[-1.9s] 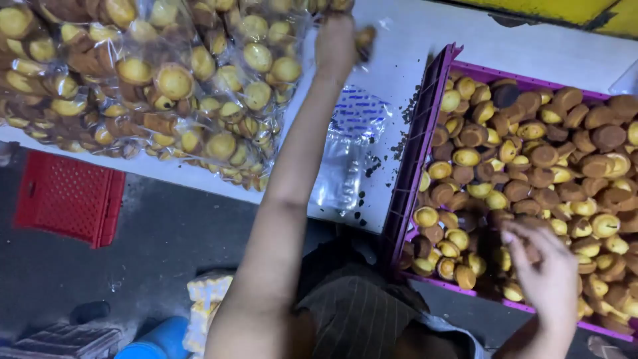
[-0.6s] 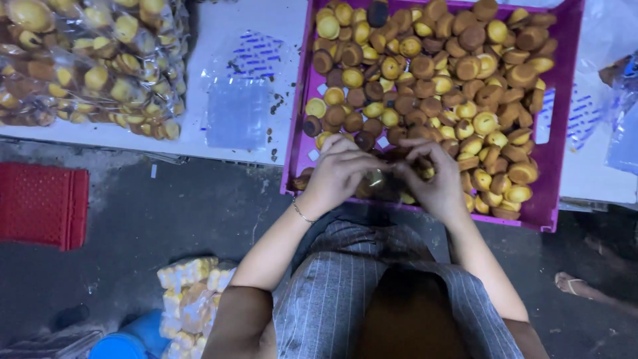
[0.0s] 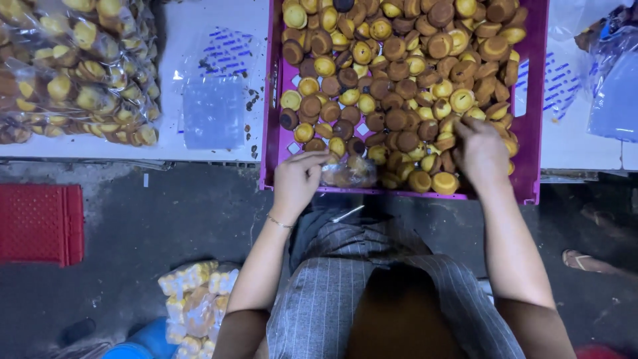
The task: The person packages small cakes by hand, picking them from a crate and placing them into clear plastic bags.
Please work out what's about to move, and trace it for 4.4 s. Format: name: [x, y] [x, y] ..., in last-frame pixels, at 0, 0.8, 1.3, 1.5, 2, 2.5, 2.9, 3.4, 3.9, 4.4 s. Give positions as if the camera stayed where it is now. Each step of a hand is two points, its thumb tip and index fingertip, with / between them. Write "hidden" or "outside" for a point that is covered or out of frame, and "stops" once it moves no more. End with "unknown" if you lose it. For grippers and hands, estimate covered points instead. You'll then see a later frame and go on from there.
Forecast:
clear plastic bag: [349, 173] [315, 162] [320, 132] [324, 140] [318, 158] [371, 146] [349, 105] [333, 122] [300, 99] [238, 68]
stack of small cakes: [464, 128] [423, 21] [388, 41] [427, 33] outside [430, 8] [336, 96] [326, 123] [292, 100] [247, 71]
left hand: [316, 165]/[332, 162] [290, 146]/[309, 145] [327, 110]/[332, 108] [325, 115]/[341, 113] [320, 128]/[333, 117] [359, 115]/[370, 110] [388, 129]/[396, 122] [315, 133]/[332, 99] [277, 115]/[295, 74] [225, 85]/[250, 40]
right hand: [458, 153]/[453, 129] [408, 27]/[437, 3] [386, 63]/[397, 24] [413, 39]/[442, 18] [456, 10]/outside [434, 32]/outside [335, 118]/[326, 85] [387, 37]/[396, 17] [327, 106]/[319, 84] [258, 91]/[259, 76]

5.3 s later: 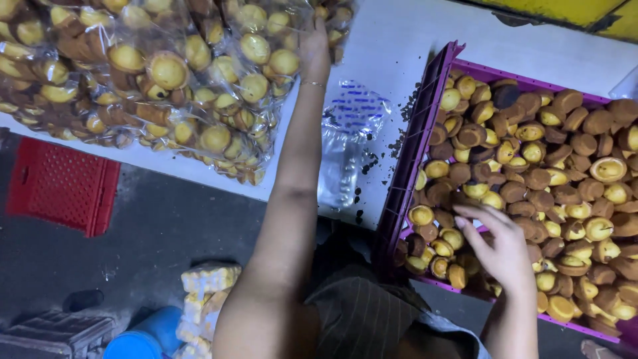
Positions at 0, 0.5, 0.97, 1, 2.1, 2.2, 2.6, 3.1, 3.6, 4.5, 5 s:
clear plastic bag: [331, 25] [317, 46] stops
clear plastic bag: hidden [326, 165] [467, 265] [471, 273] [467, 281] [467, 280] [464, 274] [446, 260] [445, 255] [474, 283] [499, 299]
stack of small cakes: hidden hidden hidden hidden [614, 226] [624, 231] [615, 234] [604, 237] [596, 237] [594, 185] [605, 168]
left hand: [313, 28]/[317, 11] [335, 186]/[336, 192] [459, 259]/[465, 260] [465, 261]/[471, 262] [430, 268]/[443, 259] [424, 266]/[437, 257] [423, 252]/[441, 245] [415, 230]/[432, 227] [415, 225]/[435, 222] [438, 261]/[454, 264] [458, 289]/[476, 290]
right hand: [459, 223]/[454, 210] [452, 224]/[447, 218] [475, 254]/[478, 249] [481, 255]/[483, 251] [608, 227]/[614, 216] [619, 239]/[635, 223] [586, 231]/[591, 203] [594, 238]/[617, 232] [591, 249]/[599, 223] [586, 194]/[603, 178] [581, 177]/[625, 159]

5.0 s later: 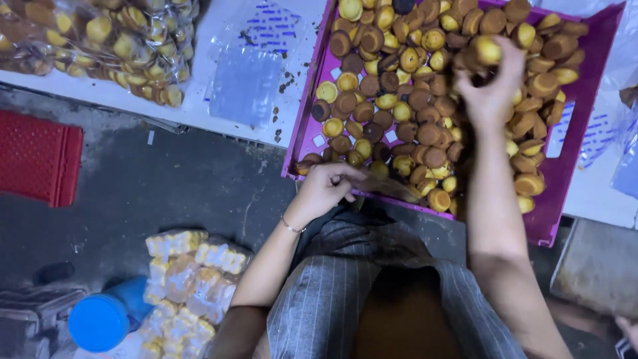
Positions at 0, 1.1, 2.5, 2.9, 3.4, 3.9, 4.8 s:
clear plastic bag: [384, 186] [372, 85] [397, 132] [412, 137] [398, 119] [378, 103] outside
stack of small cakes: [480, 54] [361, 69] hidden [405, 139] [386, 119] [369, 102] outside
left hand: [347, 181]/[364, 180] [392, 133]/[401, 137] [386, 142]/[407, 113] [379, 146]/[403, 115] [369, 121]/[393, 91] [348, 108]/[380, 80] outside
right hand: [465, 69]/[493, 39] [362, 84]/[366, 63] [401, 139]/[407, 134] [448, 110]/[455, 97] [471, 112]/[477, 91] [386, 129]/[395, 109] [347, 82]/[347, 72]

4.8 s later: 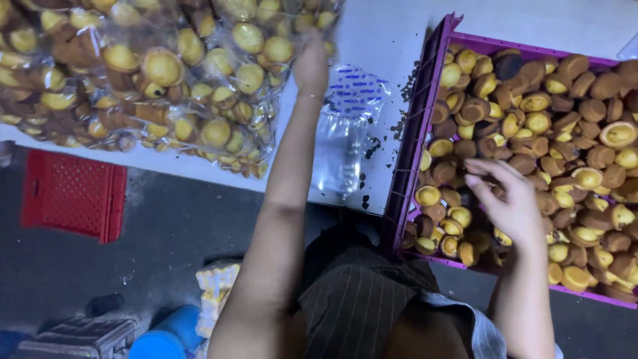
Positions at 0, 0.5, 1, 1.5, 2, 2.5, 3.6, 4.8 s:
clear plastic bag: [315, 25] [311, 54] stops
clear plastic bag: hidden [327, 149] [421, 208] [505, 263] [480, 270] [478, 269] [492, 242] [503, 235]
stack of small cakes: hidden hidden hidden hidden [565, 136] [558, 160] outside [495, 237]
left hand: [312, 49]/[311, 31] [356, 169]/[348, 155] [432, 210]/[408, 206] [461, 249]/[465, 253] [442, 259]/[458, 245] [438, 253]/[455, 247] [496, 199]/[499, 198] [479, 242]/[512, 220]
right hand: [470, 178]/[467, 165] [432, 131]/[421, 116] [411, 236]/[416, 182] [540, 248]/[539, 248] [584, 133]/[578, 126] [544, 161]/[570, 153] outside [514, 224]/[508, 209]

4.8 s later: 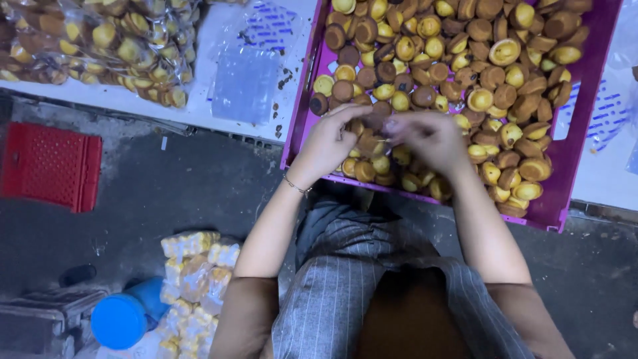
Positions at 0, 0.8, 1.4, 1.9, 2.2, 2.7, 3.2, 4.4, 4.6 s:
clear plastic bag: [375, 135] [376, 130] [347, 98] [301, 50] outside outside stops
clear plastic bag: hidden hidden hidden hidden hidden [254, 94] [246, 80] [400, 191] [403, 198]
stack of small cakes: [371, 140] hidden hidden [304, 52] outside outside outside hidden hidden
left hand: [348, 137]/[373, 112] [359, 140]/[385, 107] [344, 107]/[366, 74] [293, 59]/[292, 59] [225, 7]/[229, 0] [252, 80]/[258, 81] [253, 56]/[259, 59] [400, 196]/[410, 164] [400, 189]/[408, 182]
right hand: [398, 134]/[391, 118] [370, 145]/[370, 132] [355, 121]/[348, 110] [303, 54]/[297, 47] [312, 87]/[310, 81] [294, 98]/[292, 93] [319, 125]/[319, 109] [424, 199]/[435, 197] [424, 202]/[440, 205]

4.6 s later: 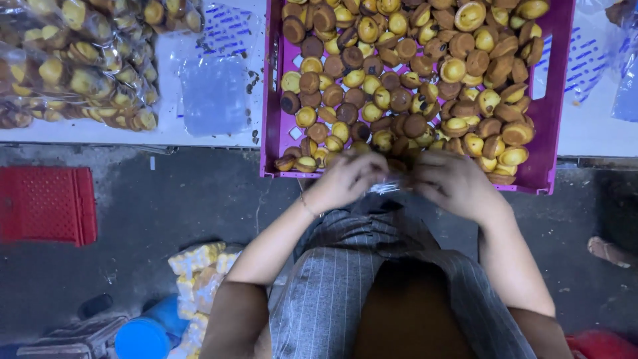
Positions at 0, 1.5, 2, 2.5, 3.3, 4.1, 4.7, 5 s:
clear plastic bag: [387, 185] [324, 178] [340, 179] [404, 185] [395, 127] [392, 107] [327, 213] [306, 195]
stack of small cakes: hidden [417, 125] [496, 95] [459, 152] hidden [381, 99] [334, 163] [312, 192]
left hand: [382, 177]/[389, 168] [297, 150]/[313, 156] [310, 152]/[330, 160] [374, 164]/[388, 159] [381, 133]/[399, 117] [403, 177]/[390, 176] [311, 211]/[326, 215] [306, 211]/[317, 182]
right hand: [408, 186]/[424, 186] [416, 139]/[422, 121] [470, 104]/[511, 86] [451, 172]/[472, 134] [385, 148]/[384, 133] [381, 130]/[405, 79] [335, 210]/[319, 210] [391, 141]/[400, 140]

